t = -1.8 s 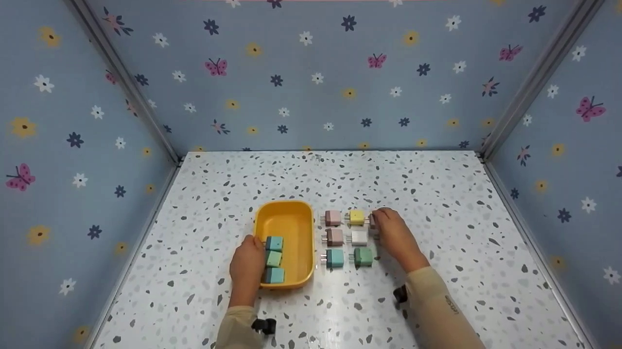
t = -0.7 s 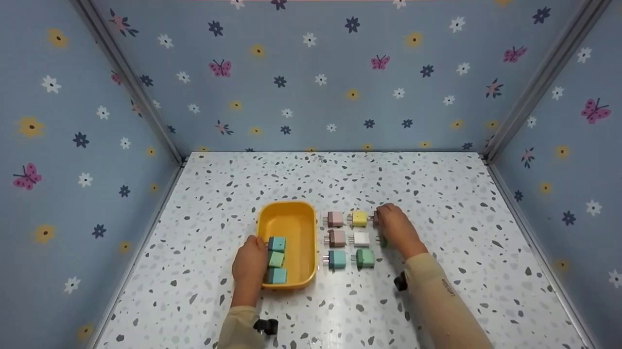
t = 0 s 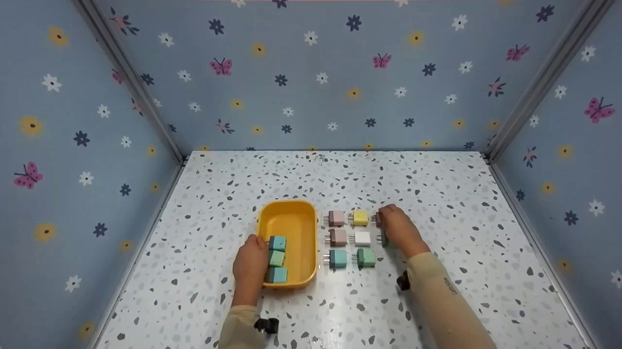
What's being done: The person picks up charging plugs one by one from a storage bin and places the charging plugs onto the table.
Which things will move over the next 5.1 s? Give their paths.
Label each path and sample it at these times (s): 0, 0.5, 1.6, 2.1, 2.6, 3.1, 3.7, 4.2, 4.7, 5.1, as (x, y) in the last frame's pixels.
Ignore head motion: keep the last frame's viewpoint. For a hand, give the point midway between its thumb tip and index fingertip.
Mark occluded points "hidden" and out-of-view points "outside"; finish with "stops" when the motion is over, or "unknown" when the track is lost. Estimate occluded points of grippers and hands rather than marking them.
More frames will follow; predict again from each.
right hand: (371, 212) (372, 207) (345, 216) (325, 221) (306, 231) (288, 243) (276, 258) (275, 266) stops

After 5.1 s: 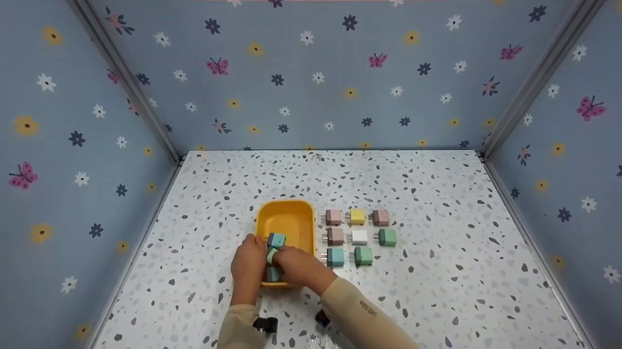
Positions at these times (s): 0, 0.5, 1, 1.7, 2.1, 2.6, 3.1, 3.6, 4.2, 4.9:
blue charging plug: (272, 274) (273, 274) (276, 272) (286, 265) (292, 260) (302, 257) (316, 253) (329, 252) (342, 251) (363, 251)
right hand: (270, 267) (270, 270) (270, 269) (279, 263) (286, 258) (295, 254) (309, 249) (322, 248) (334, 247) (355, 248)

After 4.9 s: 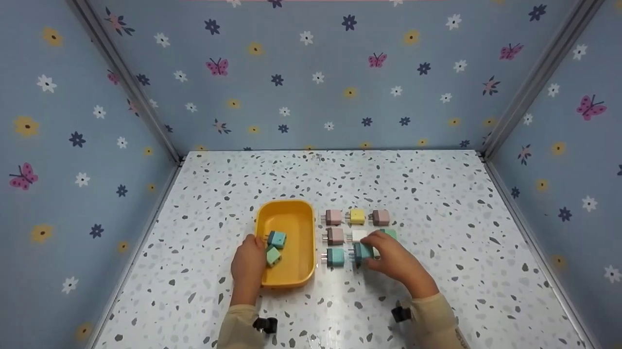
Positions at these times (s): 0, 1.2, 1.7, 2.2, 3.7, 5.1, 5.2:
blue charging plug: (363, 251) (386, 256) (390, 256) (391, 256) hidden (392, 257) (392, 257)
right hand: (355, 248) (378, 252) (383, 251) (383, 251) (360, 238) (288, 242) (284, 243)

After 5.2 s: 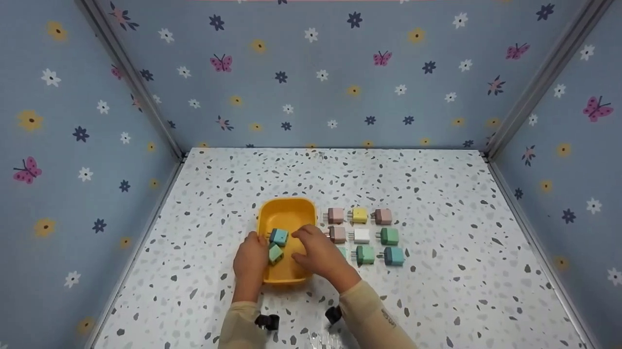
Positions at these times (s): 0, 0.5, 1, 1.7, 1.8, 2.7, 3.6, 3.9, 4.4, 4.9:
light green charging plug: (275, 253) (275, 253) (274, 254) (273, 255) (273, 255) (273, 254) (280, 254) (285, 252) (290, 251) (299, 243)
right hand: (286, 240) (276, 244) (269, 249) (262, 244) (263, 243) (264, 242) (273, 243) (277, 243) (282, 245) (294, 236)

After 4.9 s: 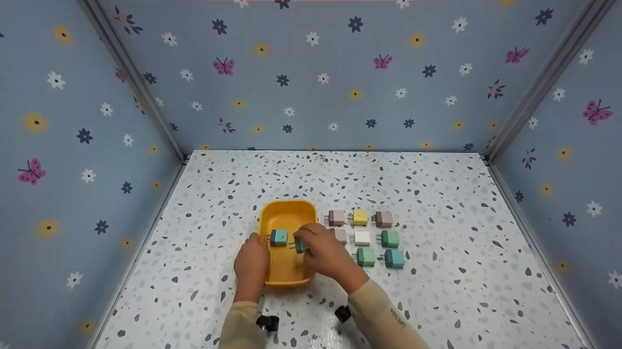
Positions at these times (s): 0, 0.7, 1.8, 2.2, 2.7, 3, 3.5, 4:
light green charging plug: (300, 245) (318, 244) (351, 237) (368, 237) (383, 238) (391, 239) (404, 237) (411, 239)
right hand: (295, 238) (313, 237) (346, 231) (363, 229) (378, 231) (385, 230) (398, 230) (405, 230)

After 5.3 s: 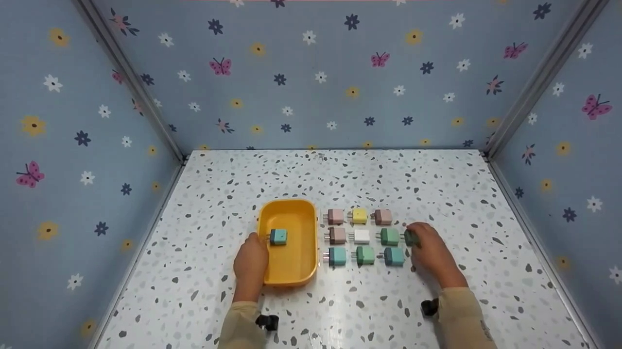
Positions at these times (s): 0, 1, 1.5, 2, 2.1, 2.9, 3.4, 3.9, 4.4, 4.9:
right hand: (404, 231) (368, 225) (336, 223) (304, 233) (300, 235) (276, 230) (272, 226) (269, 228) (269, 228) (275, 223)

